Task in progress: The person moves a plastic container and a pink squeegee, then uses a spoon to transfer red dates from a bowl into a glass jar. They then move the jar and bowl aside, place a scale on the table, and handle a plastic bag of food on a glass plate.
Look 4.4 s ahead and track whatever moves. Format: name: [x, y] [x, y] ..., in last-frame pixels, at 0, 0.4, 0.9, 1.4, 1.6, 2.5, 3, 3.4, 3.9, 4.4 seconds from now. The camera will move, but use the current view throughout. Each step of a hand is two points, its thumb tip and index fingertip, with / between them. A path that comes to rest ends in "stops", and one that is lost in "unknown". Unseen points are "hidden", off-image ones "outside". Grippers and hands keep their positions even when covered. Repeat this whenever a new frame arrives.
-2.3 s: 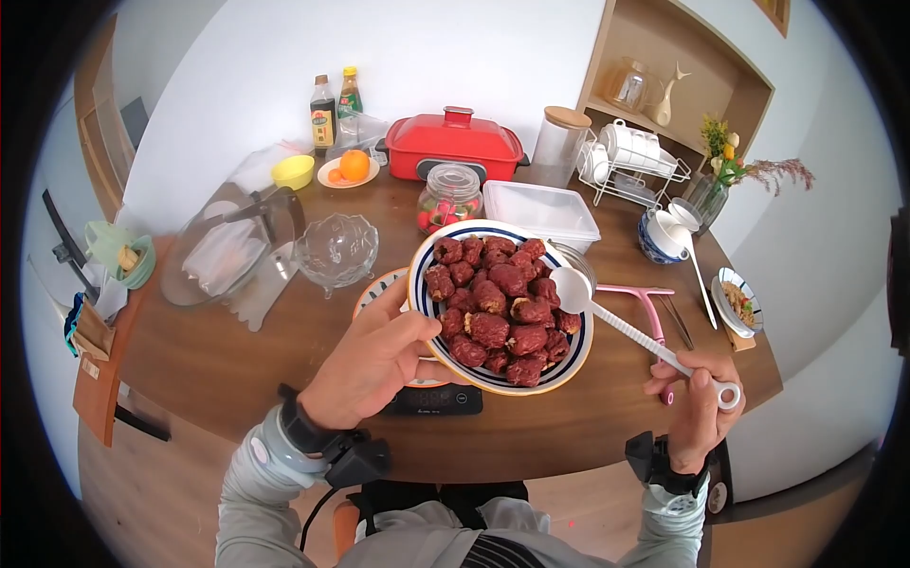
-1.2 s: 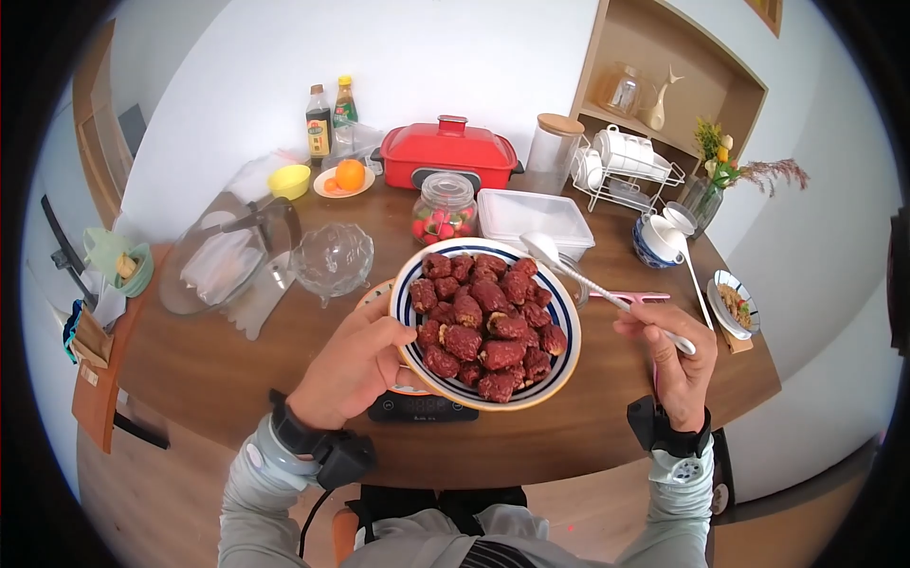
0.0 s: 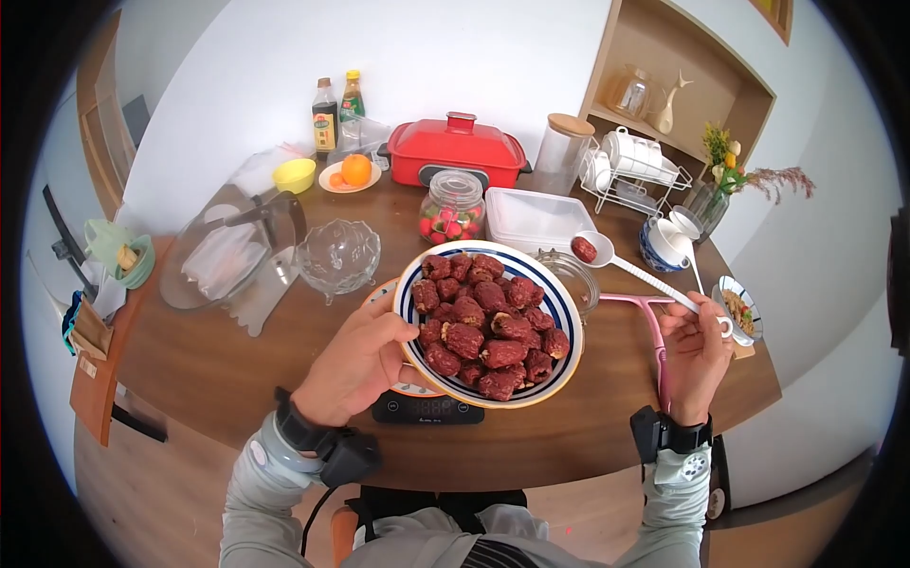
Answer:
blue-striped bowl of red dates: [488, 324] [475, 308] [464, 302] [475, 318] [479, 322] [503, 354] [496, 343] [494, 344] [486, 356] [494, 351]
long white plastic spoon: [655, 283] [637, 332] [608, 340] [648, 299] [639, 304] [621, 332] [629, 311] [619, 341] [616, 342] [640, 301]
left hand: [414, 328]/[437, 288] [409, 319]/[426, 278] [409, 317]/[417, 276] [414, 330]/[426, 288] [416, 335]/[430, 289] [431, 351]/[454, 313] [424, 349]/[443, 300] [420, 346]/[443, 304] [410, 353]/[434, 312] [417, 352]/[441, 312]
right hand: [708, 306]/[689, 295] [685, 358]/[675, 345] [675, 354]/[653, 351] [690, 320]/[674, 309] [677, 345]/[666, 329] [697, 342]/[673, 338] [661, 332]/[652, 321] [667, 376]/[656, 363] [688, 347]/[665, 344] [705, 322]/[684, 314]

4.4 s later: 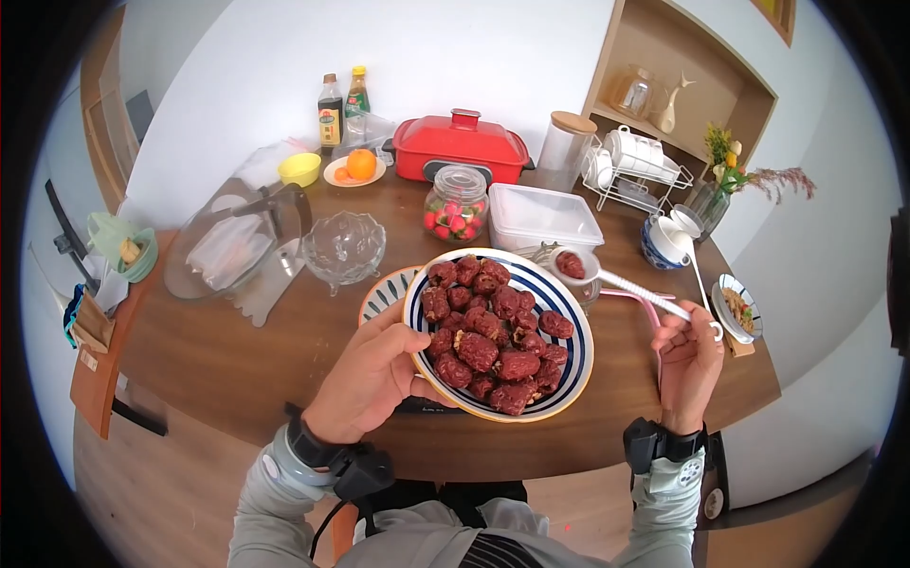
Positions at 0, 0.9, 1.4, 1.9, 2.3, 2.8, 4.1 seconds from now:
blue-striped bowl of red dates: [498, 335] [475, 326] [484, 326] [488, 333] [493, 357] [499, 365] [498, 355]
long white plastic spoon: [640, 291] [613, 348] [630, 300] [632, 294] [609, 337] [611, 331] [607, 327]
left hand: [422, 335]/[446, 297] [409, 332]/[424, 289] [417, 332]/[432, 289] [417, 340]/[437, 299] [410, 349]/[439, 308] [419, 356]/[448, 315] [423, 349]/[449, 309]
right hand: [703, 312]/[683, 304] [668, 366]/[651, 361] [696, 319]/[675, 316] [667, 332]/[658, 319] [675, 359]/[657, 348] [677, 328]/[656, 331] [677, 336]/[655, 332]

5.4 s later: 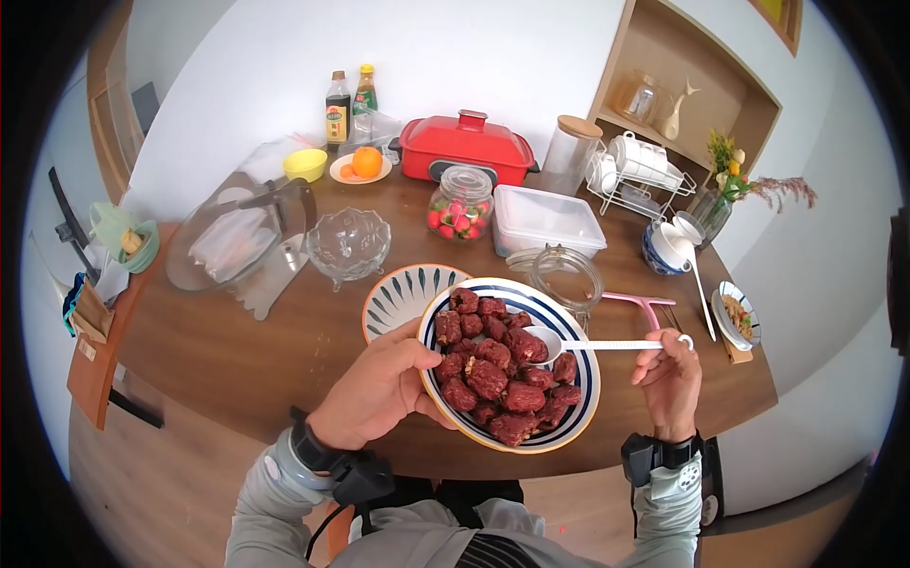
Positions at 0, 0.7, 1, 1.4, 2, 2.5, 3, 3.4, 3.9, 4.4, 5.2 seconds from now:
blue-striped bowl of red dates: [509, 365] [519, 348] [526, 333] [508, 329] [515, 367] [500, 364] [526, 369] [517, 346] [497, 340] [503, 353] [501, 347]
long white plastic spoon: [609, 345] [598, 335] [608, 316] [650, 291] [580, 337] [630, 348] [606, 334] [652, 290] [625, 341] [592, 330] [626, 332]
left hand: [434, 354]/[462, 315] [452, 336]/[474, 302] [458, 322]/[481, 293] [438, 322]/[459, 292] [436, 349]/[467, 308] [417, 346]/[448, 311] [453, 354]/[484, 321] [443, 338]/[467, 305] [430, 338]/[449, 302] [437, 349]/[458, 314] [432, 344]/[452, 307]
right hand: [674, 334]/[654, 337] [659, 338]/[641, 336] [667, 328]/[651, 322] [692, 308]/[677, 301] [643, 389]/[632, 363] [697, 369]/[680, 357] [676, 341]/[656, 337] [700, 311]/[683, 303] [680, 358]/[666, 352] [662, 335]/[642, 332] [685, 344]/[670, 337]

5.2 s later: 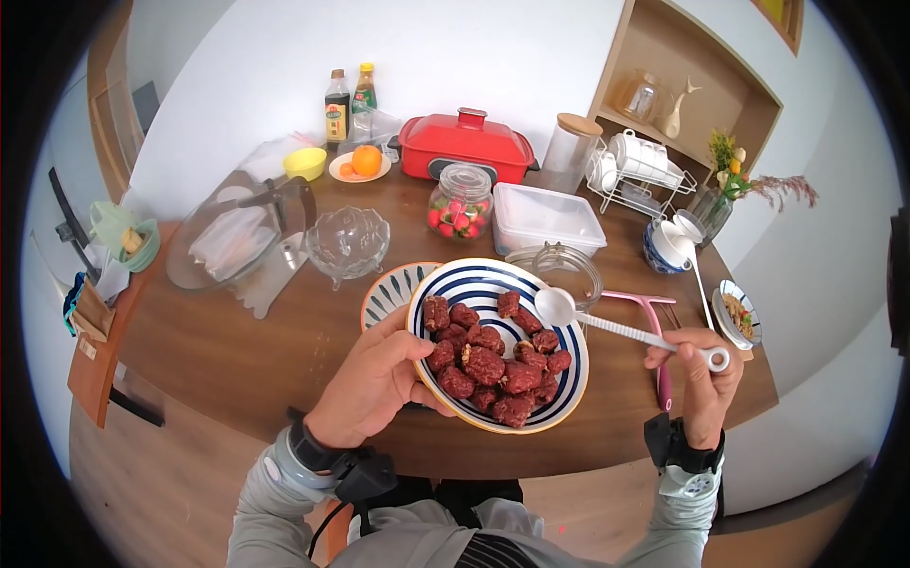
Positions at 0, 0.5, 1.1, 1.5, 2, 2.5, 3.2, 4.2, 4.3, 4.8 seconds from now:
blue-striped bowl of red dates: [498, 345] [507, 368] [510, 360] [496, 345] [483, 343] [489, 356] [502, 369] [489, 341] [489, 338] [492, 346]
long white plastic spoon: [624, 331] [592, 337] [590, 344] [648, 287] [610, 348] [605, 318] [588, 335] [640, 289] [636, 295] [624, 360]
left hand: [427, 342]/[449, 305] [439, 360]/[462, 318] [439, 353]/[461, 315] [422, 345]/[444, 307] [412, 342]/[433, 305] [419, 354]/[440, 316] [426, 353]/[454, 321] [414, 334]/[440, 304] stops
right hand: [684, 344]/[669, 336] [664, 344]/[643, 340] [670, 346]/[647, 345] [695, 309]/[678, 302] [670, 362]/[652, 355] [672, 325]/[652, 322] [651, 357]/[636, 348] [684, 306]/[668, 299] [678, 313]/[664, 305] [722, 357]/[696, 357]

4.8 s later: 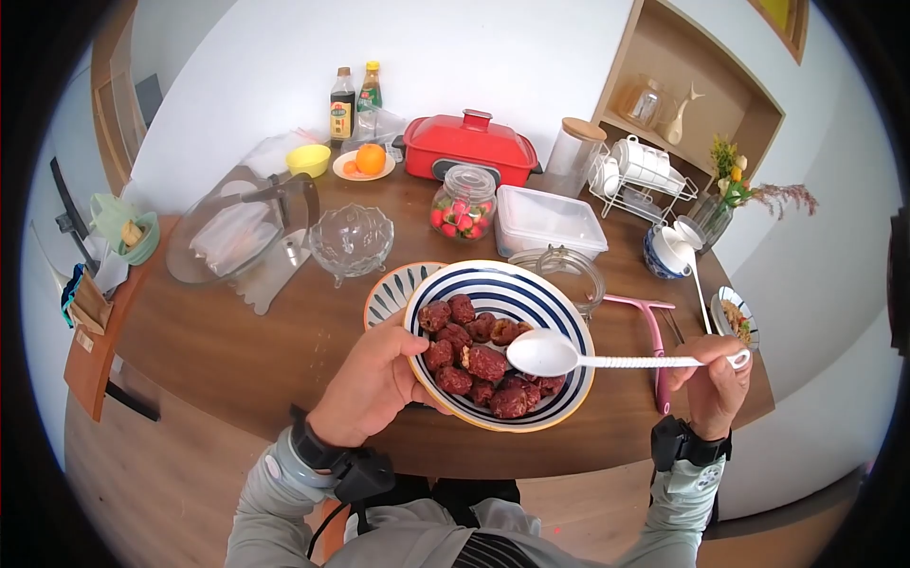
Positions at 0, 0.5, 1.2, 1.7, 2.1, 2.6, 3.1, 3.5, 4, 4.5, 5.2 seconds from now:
long white plastic spoon: [628, 362] [652, 300] [576, 339] [625, 288] [635, 302] [590, 332] [636, 295] [647, 362] [628, 328] [587, 341] [635, 299]
right hand: [723, 359]/[698, 359] [723, 320]/[703, 311] [642, 343]/[623, 341] [690, 315]/[672, 307] [669, 334]/[659, 322] [662, 336]/[641, 333] [677, 314]/[665, 305] [724, 358]/[700, 354] [692, 346]/[675, 336] [659, 346]/[637, 345] [671, 336]/[662, 325]

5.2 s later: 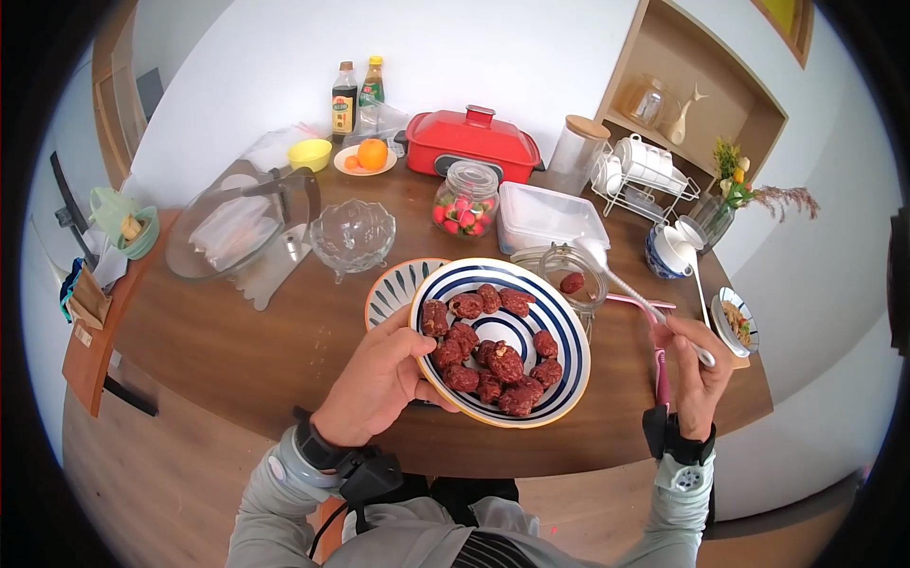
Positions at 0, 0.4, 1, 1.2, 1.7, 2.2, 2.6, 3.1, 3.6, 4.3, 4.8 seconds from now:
blue-striped bowl of red dates: [499, 342] [504, 353] [494, 354] [487, 356] [487, 360] [511, 378] [507, 376] [503, 366] [518, 361] [522, 346] [515, 328]
long white plastic spoon: [640, 300] [600, 348] [645, 293] [625, 292] [626, 277] [599, 318] [622, 349] [605, 376] [595, 376] [596, 343] [658, 290]
left hand: [431, 343]/[452, 308] [431, 342]/[457, 312] [421, 351]/[442, 313] [415, 355]/[436, 319] [414, 357]/[436, 318] [432, 366]/[467, 327] [430, 363]/[466, 329] [432, 355]/[460, 322] [451, 349]/[472, 315] [453, 343]/[472, 304] [448, 328]/[470, 297]
right hand: [675, 337]/[666, 325] [672, 349]/[651, 346] [696, 303]/[679, 298] [653, 304]/[644, 298] [655, 279]/[643, 283] [671, 323]/[650, 317] [698, 336]/[675, 336] [683, 377]/[659, 378] [674, 371]/[651, 374] [670, 350]/[650, 347] [708, 313]/[693, 305]

